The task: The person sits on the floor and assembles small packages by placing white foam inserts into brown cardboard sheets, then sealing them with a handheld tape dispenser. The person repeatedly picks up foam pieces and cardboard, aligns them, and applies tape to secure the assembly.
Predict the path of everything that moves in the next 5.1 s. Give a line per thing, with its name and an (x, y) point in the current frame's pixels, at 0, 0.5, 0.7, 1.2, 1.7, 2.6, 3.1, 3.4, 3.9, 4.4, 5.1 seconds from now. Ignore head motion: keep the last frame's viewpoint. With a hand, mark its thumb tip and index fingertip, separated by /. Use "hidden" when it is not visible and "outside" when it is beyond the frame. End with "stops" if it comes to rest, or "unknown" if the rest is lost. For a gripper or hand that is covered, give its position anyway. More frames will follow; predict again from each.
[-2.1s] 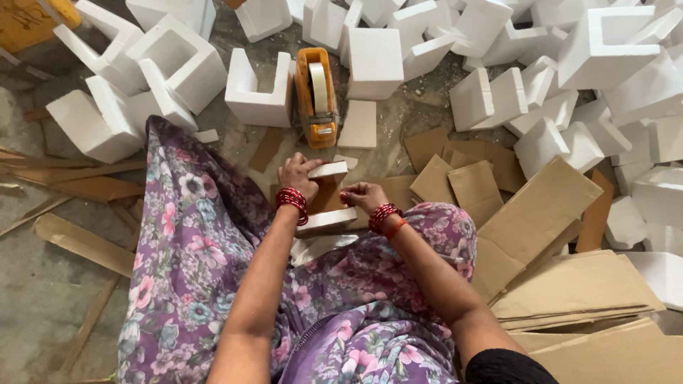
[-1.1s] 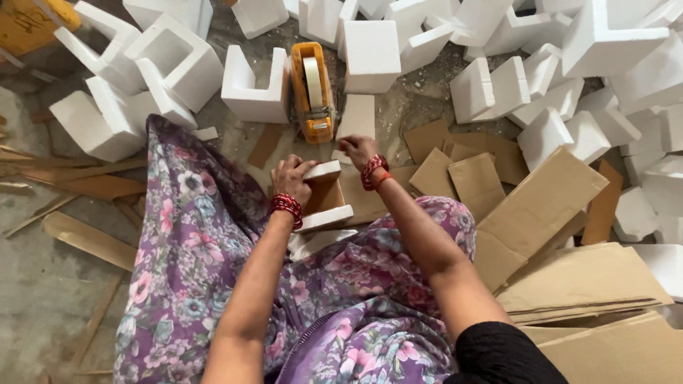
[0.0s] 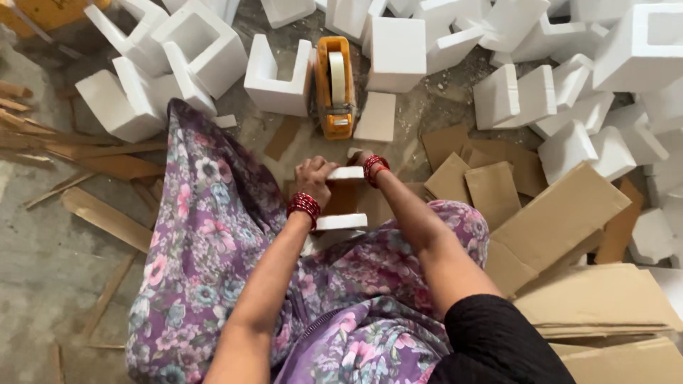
cardboard-lined white foam insert: (343, 197) (343, 208) (338, 202) (364, 194) (367, 193) (368, 194) (372, 196) (369, 194) (366, 200) (368, 211) (370, 206)
left hand: (321, 181)/(337, 168) (323, 189)/(333, 173) (311, 187)/(324, 171) (349, 177)/(345, 161) (354, 180)/(350, 160) (343, 180)/(352, 162) (346, 185)/(358, 165) (350, 184)/(351, 169) (348, 186)/(347, 177) (352, 187)/(347, 178) (354, 191)/(351, 170)
right hand: (350, 172)/(348, 171) (348, 188)/(347, 159) (351, 191)/(356, 164) (355, 118)/(359, 120) (344, 116)/(352, 126) (357, 198)/(360, 202) (355, 199)/(360, 202) (354, 197)/(358, 199) (348, 135)/(350, 141) (344, 150)/(344, 152) (360, 176)/(366, 175)

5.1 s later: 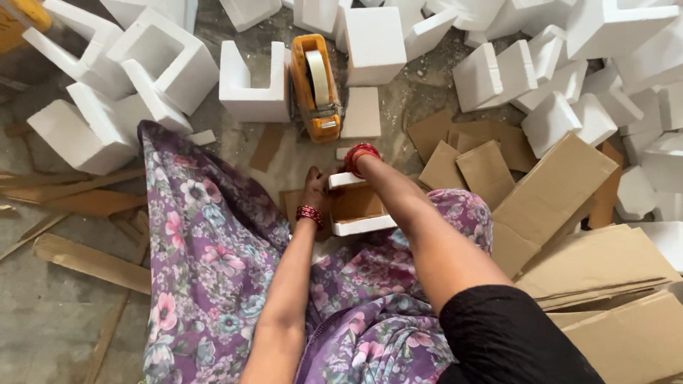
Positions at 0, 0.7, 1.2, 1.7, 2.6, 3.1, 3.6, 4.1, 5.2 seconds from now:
cardboard-lined white foam insert: (360, 204) (361, 193) (348, 191) (341, 186) (349, 189) (348, 184) (351, 198) (355, 203) (355, 216)
left hand: (342, 191)/(336, 170) (338, 186)/(329, 182) (334, 177)/(332, 160) (331, 171)/(327, 156) (330, 178)/(329, 161) (332, 181)/(328, 161) (334, 186)/(330, 169) (338, 194)/(334, 177) (350, 235)/(351, 232)
right hand: (345, 173)/(351, 171) (377, 183)/(380, 162) (337, 116)/(341, 116) (353, 167)/(351, 170) (336, 183)/(337, 174) (333, 196)/(331, 191) (330, 128)/(328, 136) (324, 161)/(335, 161) (344, 176)/(354, 166)

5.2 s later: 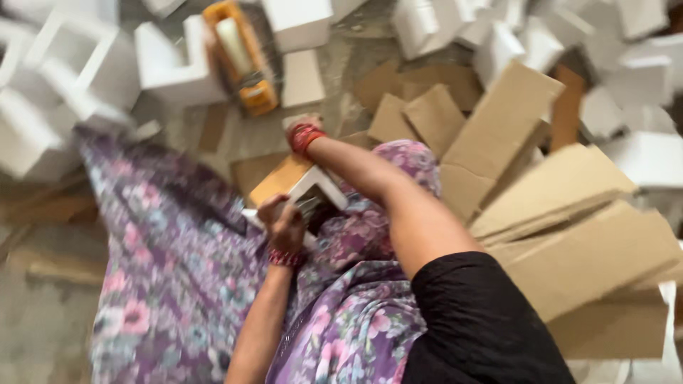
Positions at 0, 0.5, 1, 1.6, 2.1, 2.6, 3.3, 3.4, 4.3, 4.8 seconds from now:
cardboard-lined white foam insert: (296, 194) (302, 209) hidden hidden hidden hidden hidden hidden hidden hidden
white U-shaped foam insert: (516, 45) (516, 45) (516, 45) (517, 41) outside (349, 109) (347, 110) (349, 108) (354, 106) (352, 103)
tan cardboard strip: (256, 173) (256, 173) (256, 173) (256, 173) (256, 173) (256, 173) (256, 173) (256, 173) (283, 176) (280, 190)
left hand: (297, 213)/(295, 211) (274, 205)/(275, 201) (269, 173)/(259, 165) (278, 175)/(262, 156) (271, 184)/(255, 164) (269, 190)/(257, 173) (268, 188)/(245, 173) (269, 186)/(248, 170) (252, 165)/(249, 162) (261, 179)/(253, 172)
right hand: (286, 156)/(296, 143) (308, 185)/(300, 174) unknown

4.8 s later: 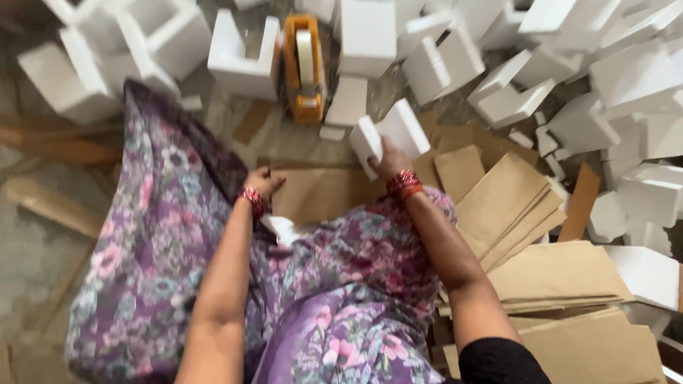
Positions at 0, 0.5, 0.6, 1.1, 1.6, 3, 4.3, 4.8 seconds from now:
white U-shaped foam insert: (388, 137) (366, 149) (363, 148) (364, 145) (369, 144) (351, 143) (322, 159) (328, 160)
tan cardboard strip: (331, 192) (310, 176) (308, 176) (317, 175) (319, 180) (307, 167) (358, 149) (366, 151)
left hand: (282, 173)/(276, 163) (257, 173)/(245, 161) (260, 176)/(248, 162) (269, 184)/(254, 167) (273, 185)/(261, 181) (260, 182)/(258, 179) (298, 187)/(297, 179) (294, 192)/(292, 174)
right hand: (370, 158)/(381, 133) (351, 166)/(362, 129) (344, 166)/(354, 128) (347, 161)/(361, 126) (350, 158)/(365, 124) (330, 157)/(344, 132) (300, 176)/(304, 149) (309, 178)/(309, 148)

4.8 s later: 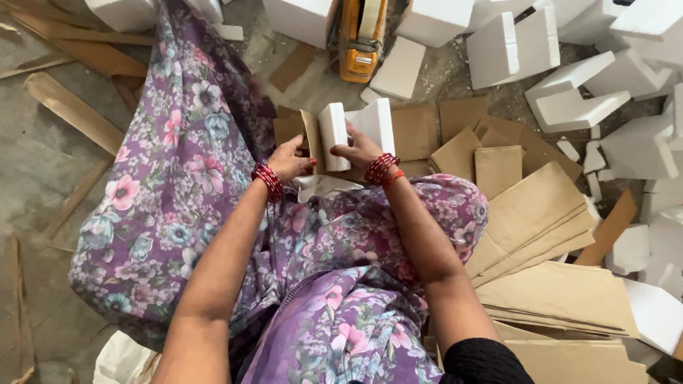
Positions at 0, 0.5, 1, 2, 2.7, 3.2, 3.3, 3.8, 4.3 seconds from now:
white U-shaped foam insert: (356, 133) (351, 128) (357, 126) (365, 138) (359, 136) (340, 134) (343, 133) (345, 135) (340, 132)
tan cardboard strip: (397, 131) (397, 129) (403, 133) (407, 135) (411, 124) (339, 167) stops
left hand: (315, 160)/(315, 141) (330, 159)/(325, 143) (327, 151)/(331, 142) (338, 134)/(343, 131) (333, 141)/(334, 144) (333, 164)/(339, 140) (330, 165)/(343, 124) (331, 170)/(349, 126) (332, 165)/(349, 130)
right hand: (334, 149)/(339, 116) (329, 146)/(328, 117) (323, 150)/(326, 130) (422, 114)/(430, 118) (373, 123)/(384, 121) (352, 128)/(339, 100) (347, 126)/(333, 99) (350, 136)/(358, 99) (350, 135)/(364, 109)

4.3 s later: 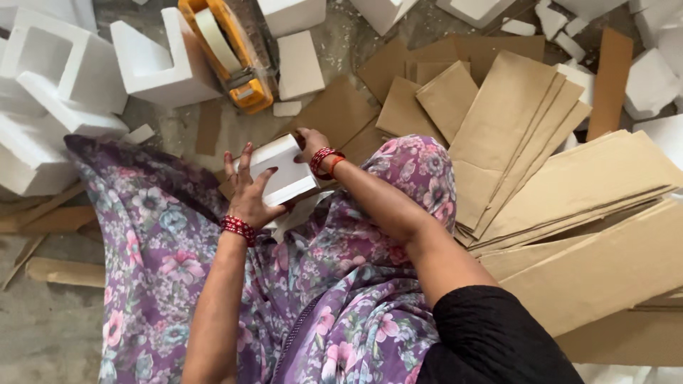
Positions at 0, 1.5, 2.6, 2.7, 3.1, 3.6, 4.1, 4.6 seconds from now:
white U-shaped foam insert: (277, 171) (285, 175) (280, 176) (281, 177) (284, 181) (282, 179) (267, 186) (252, 185)
orange-brown and tan cardboard sheet: (496, 128) (494, 132) (391, 78) (352, 66) (357, 18) (356, 16) (274, 125) (277, 155)
right hand: (294, 162)/(291, 131) (421, 130)/(455, 70) (418, 90)/(402, 85) (400, 88)/(384, 88) (373, 78)/(371, 78) (358, 45)/(367, 44) (312, 123)/(303, 112) (296, 162)/(292, 144)

